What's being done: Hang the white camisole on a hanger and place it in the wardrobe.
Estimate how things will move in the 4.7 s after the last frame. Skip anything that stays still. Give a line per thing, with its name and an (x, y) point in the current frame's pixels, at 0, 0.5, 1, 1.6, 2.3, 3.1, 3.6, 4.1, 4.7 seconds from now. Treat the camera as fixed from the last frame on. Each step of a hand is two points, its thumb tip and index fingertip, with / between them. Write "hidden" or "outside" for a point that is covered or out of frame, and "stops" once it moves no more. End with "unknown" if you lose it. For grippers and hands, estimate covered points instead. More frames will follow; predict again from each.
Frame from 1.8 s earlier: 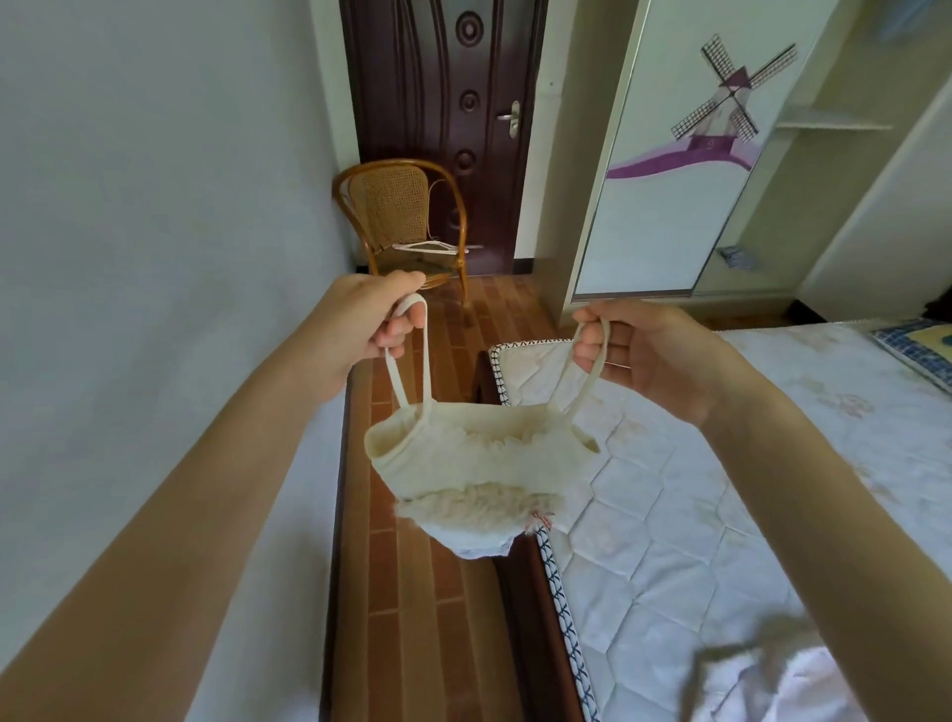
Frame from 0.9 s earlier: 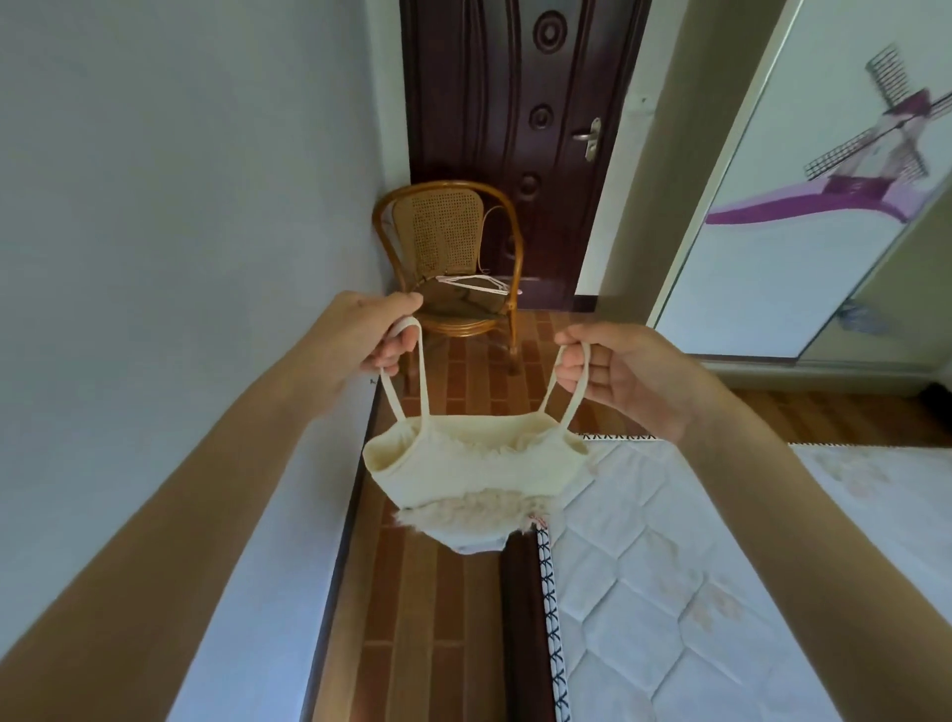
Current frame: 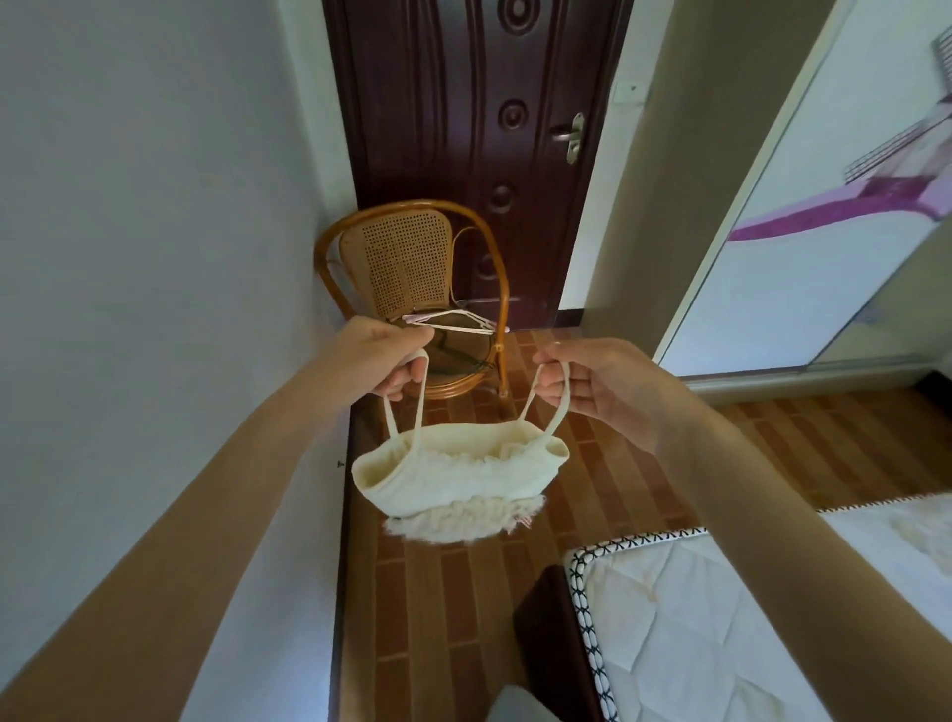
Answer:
white camisole with fluffy patch: (463, 485) (463, 344) (461, 265) (428, 232) (403, 235) (420, 301) (441, 352) (440, 354) (433, 339)
dark wire hanger: hidden hidden hidden hidden hidden (418, 283) (427, 327) (428, 330) (430, 304)
left hand: (432, 324)/(422, 376) (420, 238)/(416, 265) (417, 241)/(411, 227) (417, 189)/(402, 192) (398, 214)/(411, 212) (428, 295)/(430, 309) (433, 341)/(442, 342) (437, 346)/(443, 342) (427, 328)/(434, 323)
right hand: (543, 347)/(528, 364) (508, 250)/(497, 260) (493, 208)/(484, 216) (452, 176)/(445, 185) (402, 185)/(397, 208) (453, 330)/(453, 336) (461, 353)/(465, 350) (460, 350)/(467, 350) (459, 329)/(452, 333)

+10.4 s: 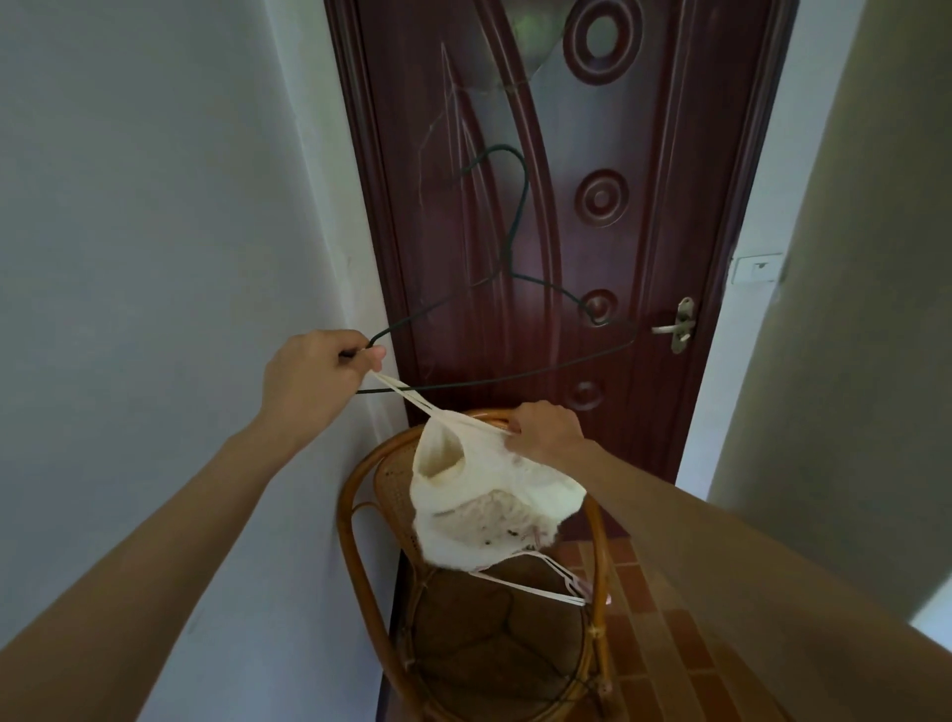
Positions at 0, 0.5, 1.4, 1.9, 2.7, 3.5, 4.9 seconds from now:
white camisole with fluffy patch: (488, 499) (485, 514) (439, 528) (481, 468) (519, 490) (506, 489) (630, 481)
dark wire hanger: (503, 322) (479, 325) (428, 333) (439, 325) (480, 342) (487, 319) (710, 332)
left hand: (377, 342)/(376, 367) (356, 346)/(358, 372) (323, 364)/(326, 388) (333, 361)/(340, 383) (367, 369)/(370, 391) (382, 346)/(388, 366) (585, 317)/(578, 331)
right hand: (514, 437)/(518, 438) (561, 435)/(567, 449) (565, 398)/(570, 400) (616, 350)/(614, 349) (614, 301)/(614, 304) (585, 302)/(577, 319) (832, 360)/(822, 373)

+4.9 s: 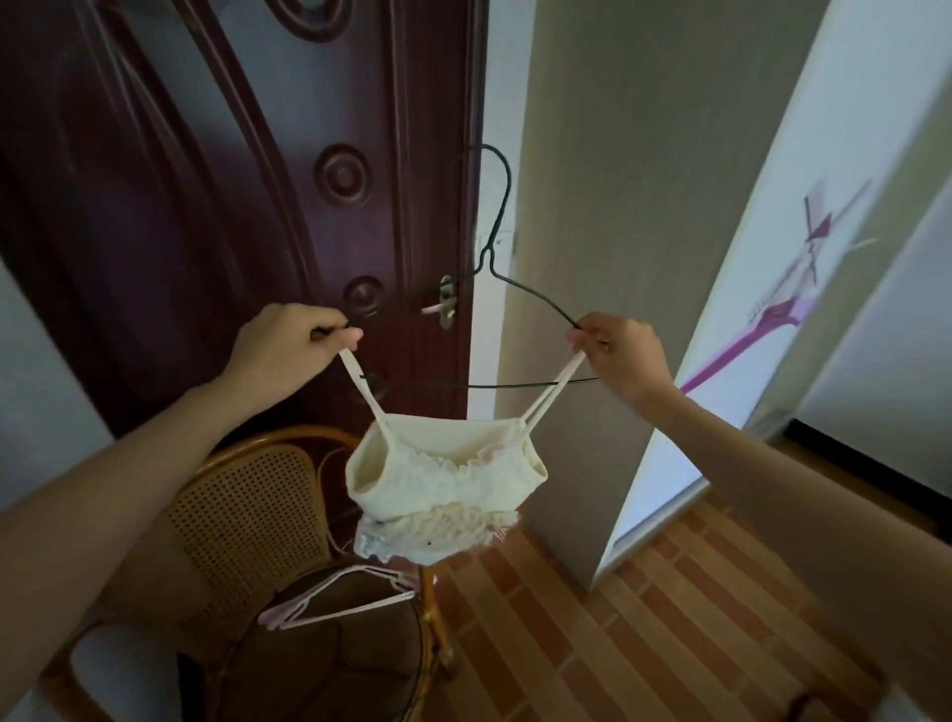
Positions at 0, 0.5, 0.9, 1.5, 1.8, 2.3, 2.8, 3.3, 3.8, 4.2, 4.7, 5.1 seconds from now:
white camisole with fluffy patch: (443, 494) (672, 447) (902, 469) outside outside outside outside outside outside outside outside (912, 188)
dark wire hanger: (485, 325) (735, 282) outside outside outside outside outside outside outside outside outside (941, 100)
left hand: (358, 327)/(354, 344) (620, 274)/(605, 289) (855, 295)/(839, 313) (933, 296)/(914, 307) outside/(942, 286) outside outside outside outside outside outside (911, 97)/(901, 102)
right hand: (577, 334)/(572, 346) (840, 300)/(826, 310) outside outside outside outside outside outside outside outside outside outside

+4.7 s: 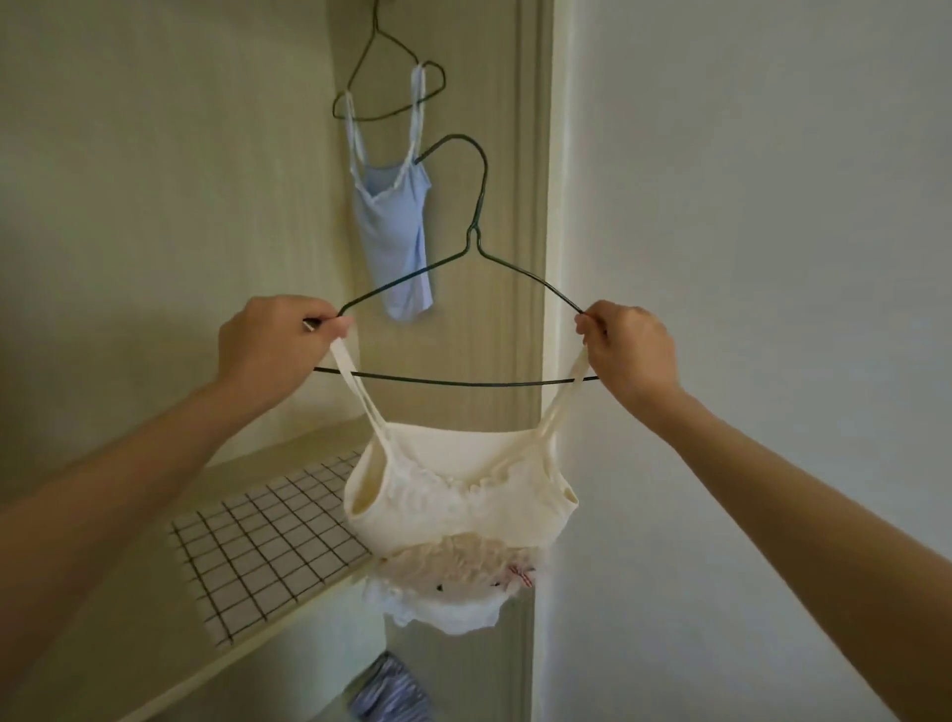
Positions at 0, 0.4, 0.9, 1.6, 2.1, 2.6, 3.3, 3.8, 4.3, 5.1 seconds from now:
white camisole with fluffy patch: (458, 527) (380, 454) (326, 386) (278, 334) (316, 287) (348, 243) (361, 220) (360, 216) (365, 217) (405, 235)
dark wire hanger: (470, 313) (362, 243) (298, 206) (279, 153) (305, 93) (338, 32) (352, 23) (352, 42) (357, 57) (390, 71)
left hand: (345, 311)/(342, 326) (250, 242)/(250, 255) (184, 206)/(190, 222) (183, 164)/(188, 179) (331, 91)/(347, 125) (367, 58)/(366, 71) (367, 48)/(374, 58) (371, 63)/(378, 77) (380, 37)/(380, 47) (368, 103)/(389, 131)
right hand: (591, 314)/(589, 329) (465, 234)/(469, 247) (389, 200)/(397, 220) (361, 169)/(337, 143) (345, 136)/(330, 122) (356, 79)/(351, 71) (359, 50)/(358, 52) (365, 75)/(359, 70) (373, 49)/(367, 42) (415, 103)/(395, 134)

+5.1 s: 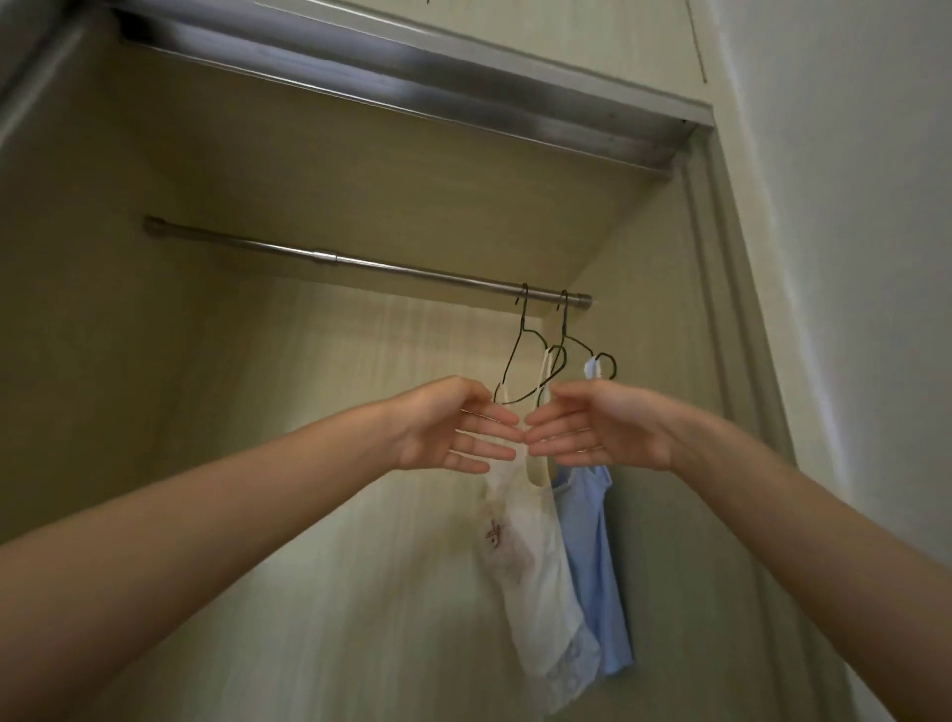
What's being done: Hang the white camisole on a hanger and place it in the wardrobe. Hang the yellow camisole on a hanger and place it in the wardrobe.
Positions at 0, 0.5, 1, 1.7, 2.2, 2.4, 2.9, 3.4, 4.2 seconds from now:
left hand: (486, 398)/(515, 424) (151, 414)/(200, 454) unknown
right hand: (546, 391)/(524, 427) (343, 427)/(302, 456) outside unknown

